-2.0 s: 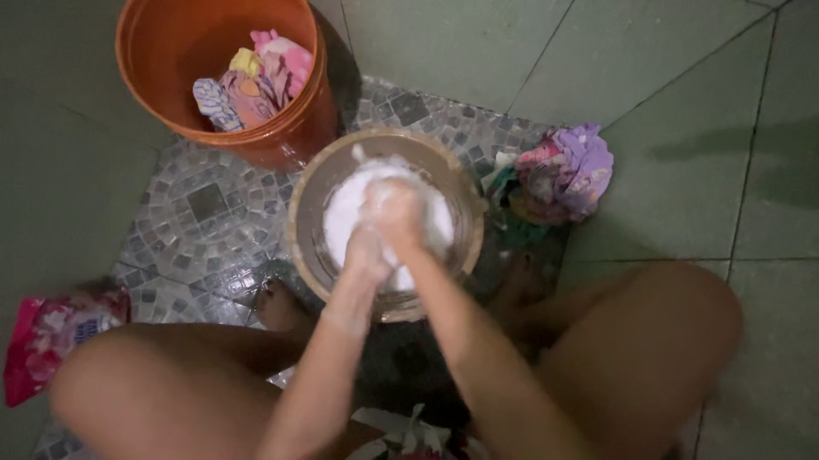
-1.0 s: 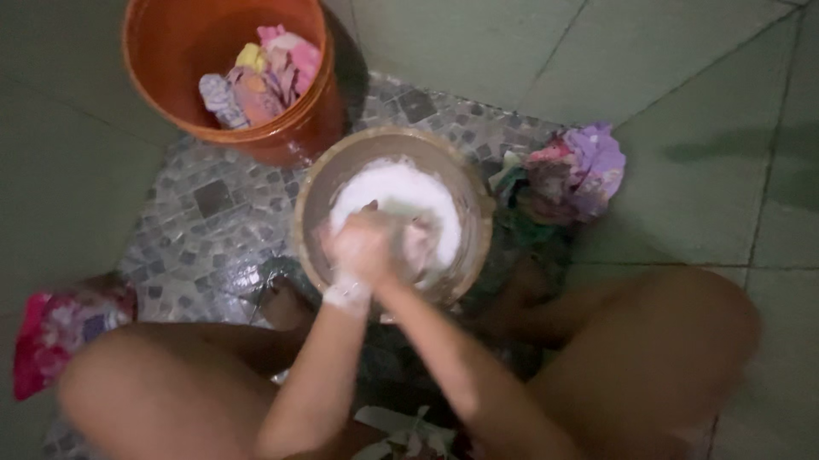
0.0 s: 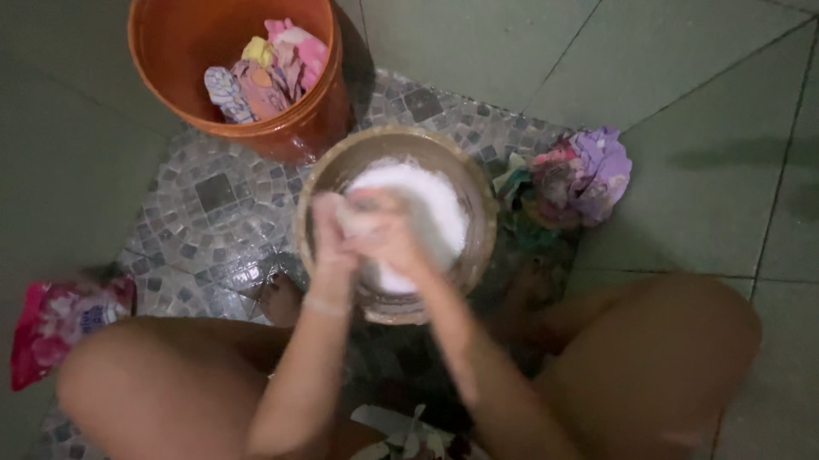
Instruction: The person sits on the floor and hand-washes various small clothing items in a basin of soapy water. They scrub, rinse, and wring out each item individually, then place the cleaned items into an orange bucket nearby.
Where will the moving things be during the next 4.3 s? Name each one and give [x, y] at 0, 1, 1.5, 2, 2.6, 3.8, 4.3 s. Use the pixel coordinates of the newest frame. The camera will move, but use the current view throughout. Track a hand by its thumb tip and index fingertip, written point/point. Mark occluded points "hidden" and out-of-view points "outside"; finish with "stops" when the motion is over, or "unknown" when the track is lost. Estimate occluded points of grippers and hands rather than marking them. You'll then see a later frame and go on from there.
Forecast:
pale pink small garment: [360, 224] [331, 217] [407, 231] [378, 225] [405, 230] [414, 189] [410, 184]
left hand: [313, 195]/[332, 185] [289, 204]/[304, 190] [383, 212]/[406, 206] [334, 206]/[355, 200] [395, 209]/[410, 211] [425, 224]/[405, 175] [414, 221]/[432, 195]
right hand: [346, 245]/[349, 212] [375, 235]/[383, 230] [419, 172]/[429, 181] [420, 247]/[414, 218] [399, 167]/[410, 180] [394, 183]/[392, 169] [368, 172]/[368, 149]

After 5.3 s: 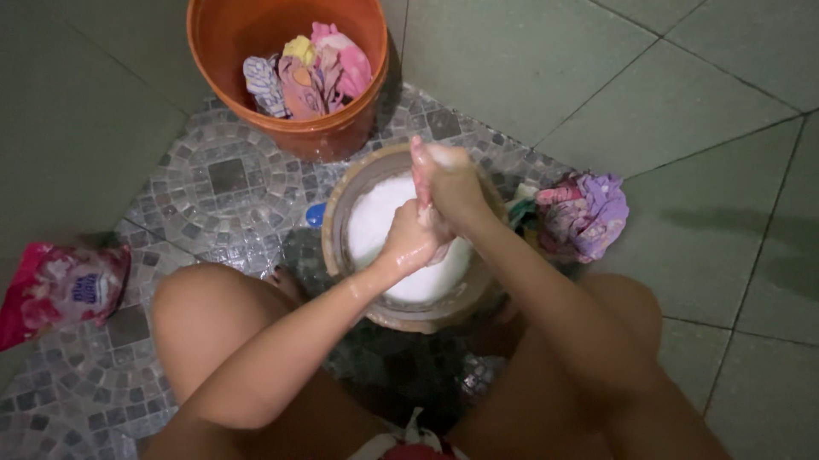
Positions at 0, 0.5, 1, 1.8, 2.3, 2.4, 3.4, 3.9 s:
pale pink small garment: [429, 204] [422, 208] [421, 211] [282, 76] stops
pale pink underwear: hidden hidden hidden hidden [416, 264] [420, 255] [419, 213] [377, 217]
left hand: [454, 226]/[444, 223] [449, 235]/[441, 233] [450, 241]/[441, 228] [428, 280]/[414, 258] [397, 243]/[396, 229] [402, 256]/[411, 231] [365, 177]/[354, 176] [404, 221]/[414, 214]
right hand: [416, 143]/[421, 185] [426, 141]/[426, 193] [414, 159]/[419, 200] [422, 223]/[427, 206] [414, 268]/[412, 265] [419, 255]/[413, 252] [477, 186]/[472, 199] [376, 212]/[365, 196]

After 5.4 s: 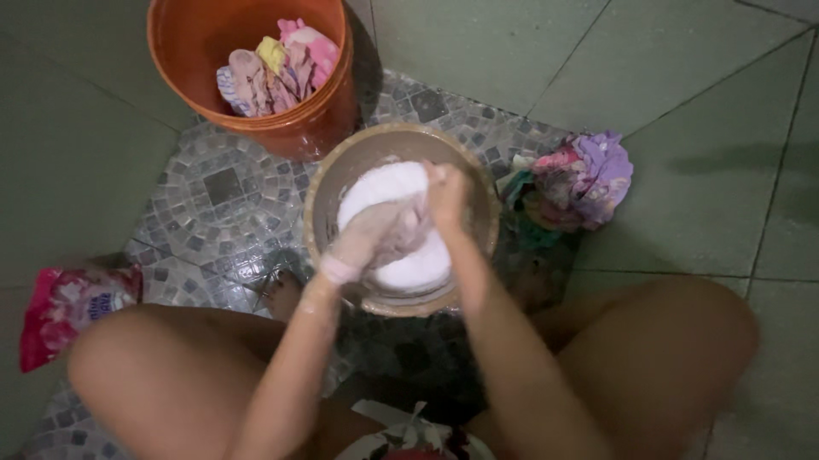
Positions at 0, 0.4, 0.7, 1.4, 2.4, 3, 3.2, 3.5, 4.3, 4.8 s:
pale pink underwear: [388, 233] [334, 221] [342, 232] [354, 202] [356, 216] [394, 221] [390, 218] [352, 218] [385, 227] [343, 252]
left hand: [397, 211]/[403, 207] [372, 195]/[380, 190] [341, 194]/[346, 178] [314, 202]/[316, 180] [270, 186]/[329, 204] [373, 188]/[393, 203] [317, 200]/[355, 207] [283, 194]/[331, 182] [360, 204]/[385, 197] [369, 201]/[386, 191]
right hand: [422, 169]/[431, 177] [385, 233]/[391, 209] [353, 233]/[351, 212] [481, 197]/[469, 193] [403, 248]/[420, 211] [429, 180]/[434, 172] [438, 215]/[439, 184] [399, 242]/[405, 207] [414, 224]/[416, 189] [329, 258]/[338, 240]

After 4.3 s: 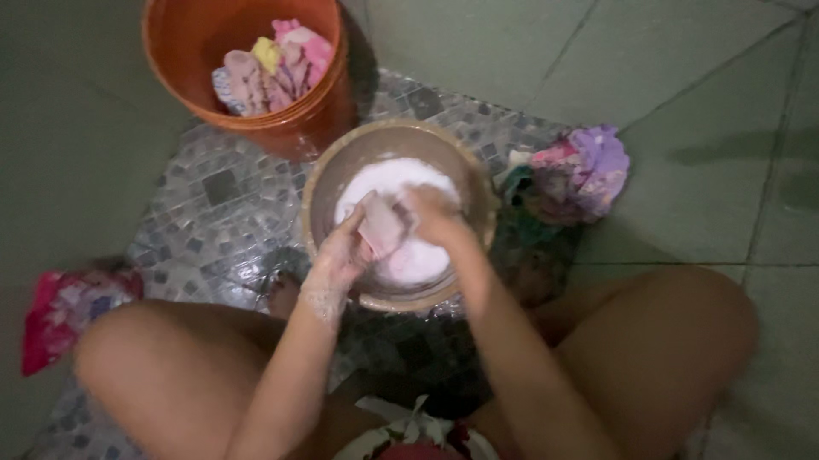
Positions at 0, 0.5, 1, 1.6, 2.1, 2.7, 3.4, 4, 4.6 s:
pale pink underwear: [383, 225] [341, 249] [387, 217] [340, 250] [395, 218] [349, 225] [391, 233] [376, 215] [400, 193]
left hand: [357, 202]/[381, 194] [366, 199]/[382, 188] [375, 205]/[390, 202] [368, 215]/[393, 203] [349, 200]/[364, 199] [346, 196]/[368, 192] [361, 226]/[366, 229] [342, 185]/[383, 184] [423, 234]/[413, 202]
right hand: [412, 221]/[413, 187] [327, 254]/[336, 237] [416, 208]/[414, 183] [325, 263]/[335, 224] [427, 220]/[419, 198] [328, 262]/[333, 208] [420, 240]/[419, 227] [389, 183]/[382, 166] [373, 166]/[373, 140]

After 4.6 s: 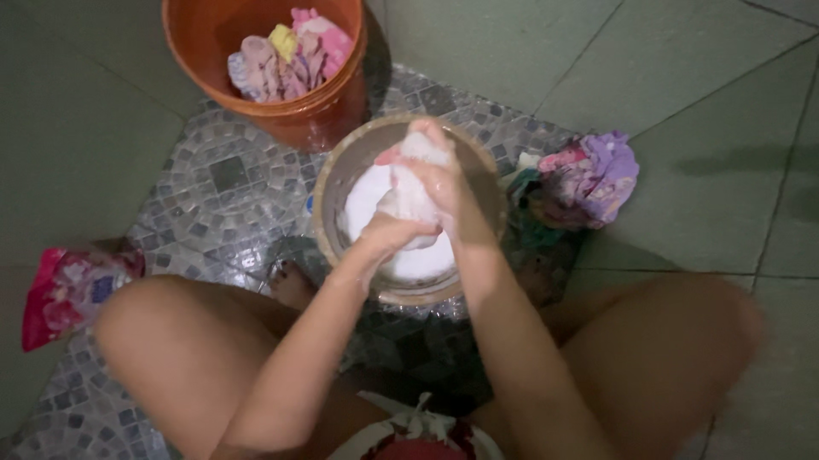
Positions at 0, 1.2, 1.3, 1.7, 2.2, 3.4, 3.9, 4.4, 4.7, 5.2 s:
pale pink underwear: [418, 185] [295, 12] hidden hidden hidden hidden hidden hidden hidden hidden
hot pink lettered underwear: hidden hidden hidden hidden hidden [404, 193] [425, 196] [406, 200] [405, 199] [387, 177]
left hand: [437, 228]/[428, 196] [414, 249]/[409, 245] [412, 250]/[409, 247] [414, 253]/[409, 249] [405, 250]/[404, 247] [358, 170]/[359, 169] [401, 209]/[405, 217] [393, 206]/[400, 181] [369, 192]/[374, 192] [302, 160]/[327, 136]
right hand: [397, 157]/[398, 131] [288, 22]/[300, 10] unknown

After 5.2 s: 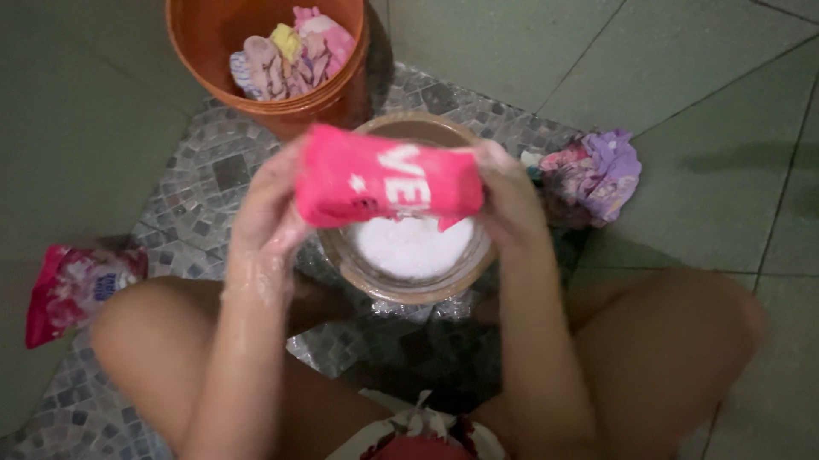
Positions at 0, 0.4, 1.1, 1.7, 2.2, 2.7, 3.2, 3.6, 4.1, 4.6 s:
hot pink lettered underwear: [388, 179] [411, 203] [354, 186] [407, 218] [379, 220] [410, 236] [362, 201] [387, 204] [409, 233] [414, 225]
left hand: [303, 162]/[329, 138] [379, 205]/[386, 190] [265, 193]/[318, 131] [381, 197]/[398, 186] [386, 199]/[399, 200] [402, 213]/[414, 214] [320, 190]/[350, 178] [385, 212]/[400, 211] [397, 210]/[409, 218] [393, 258]/[396, 251]
right hand: [476, 156]/[460, 153] [435, 205]/[437, 145] [446, 208]/[441, 205] [419, 243]/[427, 191] [365, 219]/[376, 211] [413, 191]/[418, 199] [392, 241]/[398, 209] [370, 196]/[382, 202] [422, 198]/[426, 198] [439, 170]/[434, 185]

